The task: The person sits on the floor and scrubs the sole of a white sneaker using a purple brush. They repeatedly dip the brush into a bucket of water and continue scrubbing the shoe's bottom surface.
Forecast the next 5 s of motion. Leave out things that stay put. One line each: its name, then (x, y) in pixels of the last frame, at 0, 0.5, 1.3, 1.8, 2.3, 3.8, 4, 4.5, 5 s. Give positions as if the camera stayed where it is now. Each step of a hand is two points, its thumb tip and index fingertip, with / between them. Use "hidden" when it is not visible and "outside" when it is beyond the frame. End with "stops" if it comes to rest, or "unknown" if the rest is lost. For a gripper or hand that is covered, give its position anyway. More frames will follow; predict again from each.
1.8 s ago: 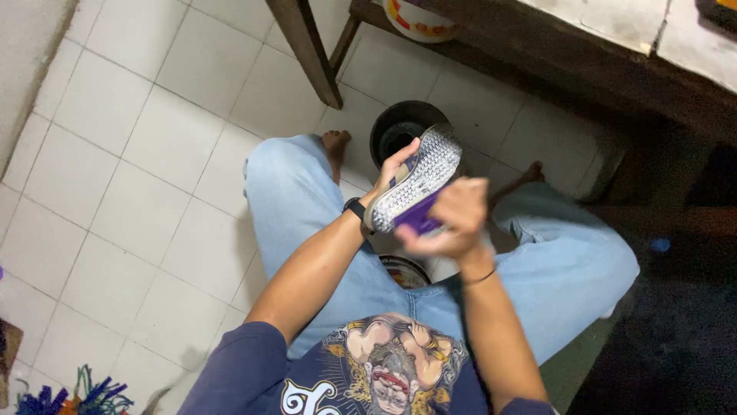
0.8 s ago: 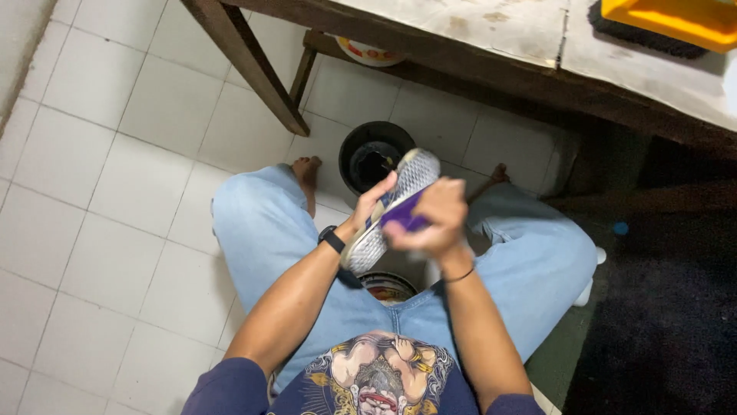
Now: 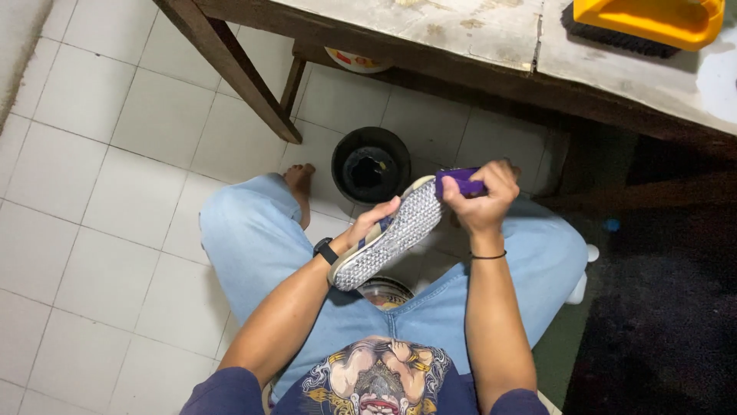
white-soled sneaker: (388, 234) (384, 238) (391, 230) (379, 215) (382, 227) (373, 202) (375, 206) (382, 203) (385, 223)
purple scrub brush: (461, 183) (415, 208) (456, 178) (412, 206) (456, 182) (364, 246) (403, 210) (368, 243) (425, 202)
left hand: (409, 199)/(420, 206) (411, 226)/(417, 207) (410, 198)/(420, 210) (385, 173)/(407, 187) (393, 190)/(409, 202) (379, 166)/(394, 178) (388, 163)/(402, 178) (384, 169)/(399, 183) (404, 178)/(415, 198)
right hand: (443, 180)/(471, 192) (393, 214)/(427, 215) (439, 169)/(457, 184) (388, 213)/(418, 218) (442, 174)/(463, 191) (344, 258)/(376, 255) (382, 216)/(414, 217) (345, 260)/(380, 253) (404, 206)/(431, 211)

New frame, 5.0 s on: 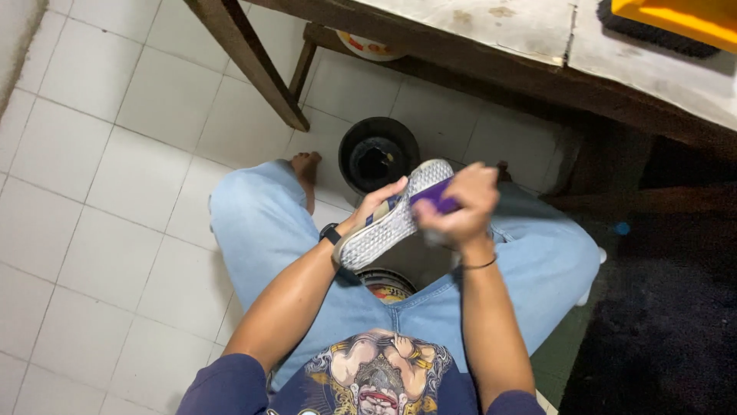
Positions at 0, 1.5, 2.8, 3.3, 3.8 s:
white-soled sneaker: (394, 217) (393, 233) (387, 203) stops
purple scrub brush: (436, 197) (447, 191) (423, 204) (397, 221) (410, 209)
left hand: (415, 172)/(425, 193) (421, 199)/(431, 203) (398, 162)/(410, 178) (402, 160)/(413, 181) (404, 155)/(415, 175)
right hand: (414, 201)/(442, 207) (431, 182)/(452, 192) (398, 209)/(429, 219) (372, 231)/(404, 234) (390, 214)/(419, 217)

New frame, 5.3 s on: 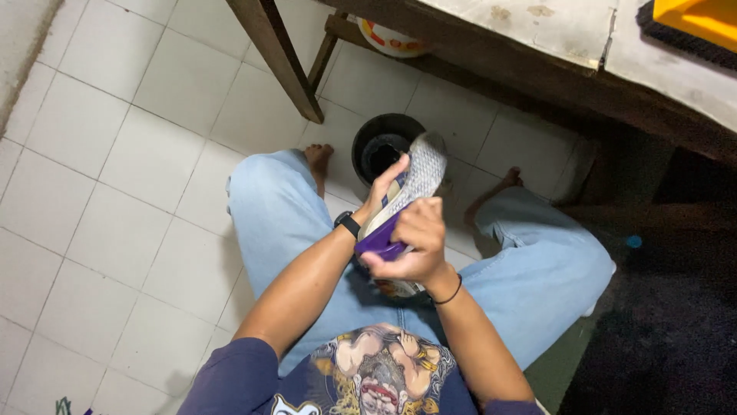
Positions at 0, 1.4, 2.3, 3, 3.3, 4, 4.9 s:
white-soled sneaker: (407, 190) (405, 207) (407, 227) (404, 226) (406, 223) (400, 215) (397, 206)
purple scrub brush: (383, 239) (413, 224) (492, 184) (472, 189) (481, 188) (485, 188) (440, 204)
left hand: (414, 154)/(427, 167) (423, 161)/(434, 182) (433, 189)/(439, 209) (441, 194)/(441, 209) (433, 184)/(442, 202) (423, 174)/(440, 205) (415, 170)/(429, 187)
right hand: (360, 252)/(398, 249) (384, 233)/(418, 234) (479, 176)/(503, 191) (455, 184)/(479, 197) (468, 181)/(493, 197) (471, 181)/(495, 198) (417, 211)/(447, 218)

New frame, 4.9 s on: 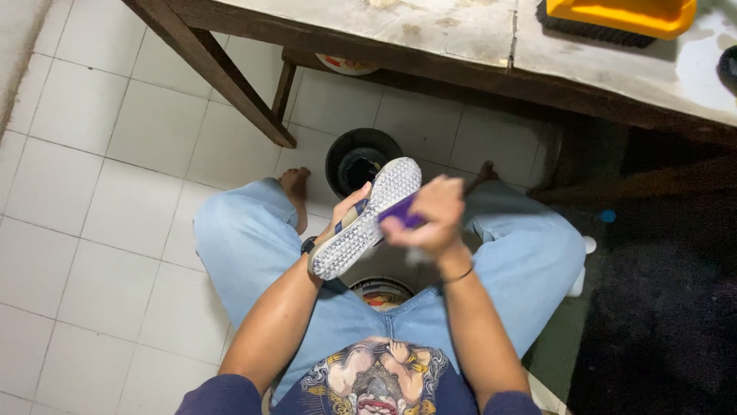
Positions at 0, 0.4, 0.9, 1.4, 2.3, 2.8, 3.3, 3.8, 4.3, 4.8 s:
white-soled sneaker: (365, 219) (365, 219) (340, 198) (340, 195) (343, 195) (343, 194) (346, 193) (347, 196) (358, 223) (362, 219)
purple scrub brush: (404, 211) (429, 192) (435, 91) (434, 3) stops
small black detail brush: hidden hidden hidden outside outside outside outside (422, 93) (410, 179) (414, 181)
left hand: (376, 182)/(393, 196) (376, 181)/(395, 196) (323, 153)/(364, 161) (318, 154)/(376, 168) (326, 153)/(378, 166) (327, 152)/(379, 164) (335, 153)/(381, 167) (338, 152)/(380, 168) (358, 185)/(384, 210) (365, 182)/(383, 196)
right hand: (380, 222)/(410, 224) (404, 192)/(431, 202) (426, 115)/(439, 82) outside outside outside outside outside (411, 166)/(425, 180) (401, 170)/(411, 184)

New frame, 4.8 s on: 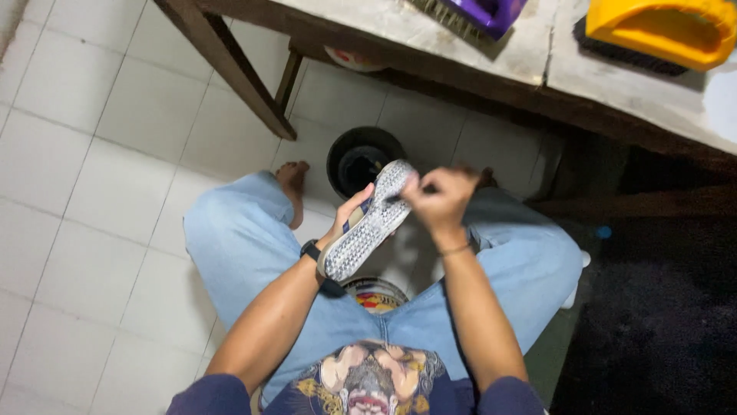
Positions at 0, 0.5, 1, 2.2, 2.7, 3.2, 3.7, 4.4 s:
white-soled sneaker: (368, 222) (369, 224) (376, 225) (373, 226) (367, 215) (363, 211) (356, 205) (362, 204)
small black detail brush: (426, 188) (426, 185) (445, 175) (424, 186) (440, 178) (443, 177) (413, 202) (426, 186)
left hand: (375, 185)/(391, 201) (378, 187)/(393, 200) (385, 186)/(400, 200) (385, 188)/(399, 199) (370, 178)/(393, 190) (362, 167)/(399, 191) (347, 168)/(374, 176) (356, 168)/(382, 177)
right hand: (412, 176)/(421, 191) (409, 168)/(420, 185) (427, 159)/(439, 172) (407, 172)/(423, 184) (426, 164)/(436, 181) (429, 163)/(439, 183) (397, 183)/(411, 202) (413, 173)/(426, 190)

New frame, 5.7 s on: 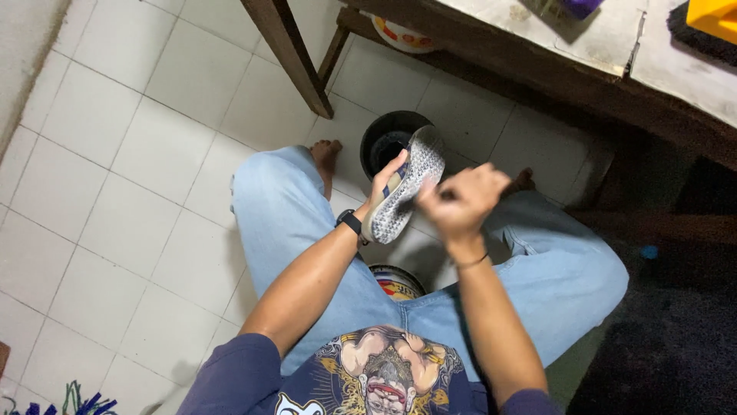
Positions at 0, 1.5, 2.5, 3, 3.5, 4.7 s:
white-soled sneaker: (403, 186) (404, 183) (398, 173) (395, 172) (401, 179) (407, 199)
small black detail brush: (441, 196) (452, 180) (454, 194) (446, 199) (438, 201) (492, 171)
left hand: (417, 143)/(427, 157) (414, 141)/(429, 154) (394, 138)/(417, 154) (384, 139)/(420, 161) (406, 141)/(422, 149) (413, 161)/(434, 172)
right hand: (422, 178)/(442, 199) (441, 163)/(459, 183) (435, 174)/(452, 196) (428, 181)/(444, 202) (422, 182)/(438, 201) (482, 152)/(491, 173)

